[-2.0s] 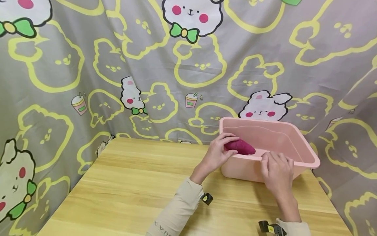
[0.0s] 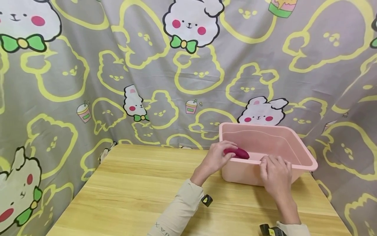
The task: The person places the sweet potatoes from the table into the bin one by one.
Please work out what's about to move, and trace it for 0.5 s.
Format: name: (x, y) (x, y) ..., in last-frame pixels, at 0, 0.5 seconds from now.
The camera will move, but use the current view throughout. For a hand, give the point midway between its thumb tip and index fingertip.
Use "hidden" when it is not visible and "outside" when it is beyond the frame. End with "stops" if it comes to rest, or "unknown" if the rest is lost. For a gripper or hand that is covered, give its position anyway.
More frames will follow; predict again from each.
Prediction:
left hand: (238, 152) (224, 146)

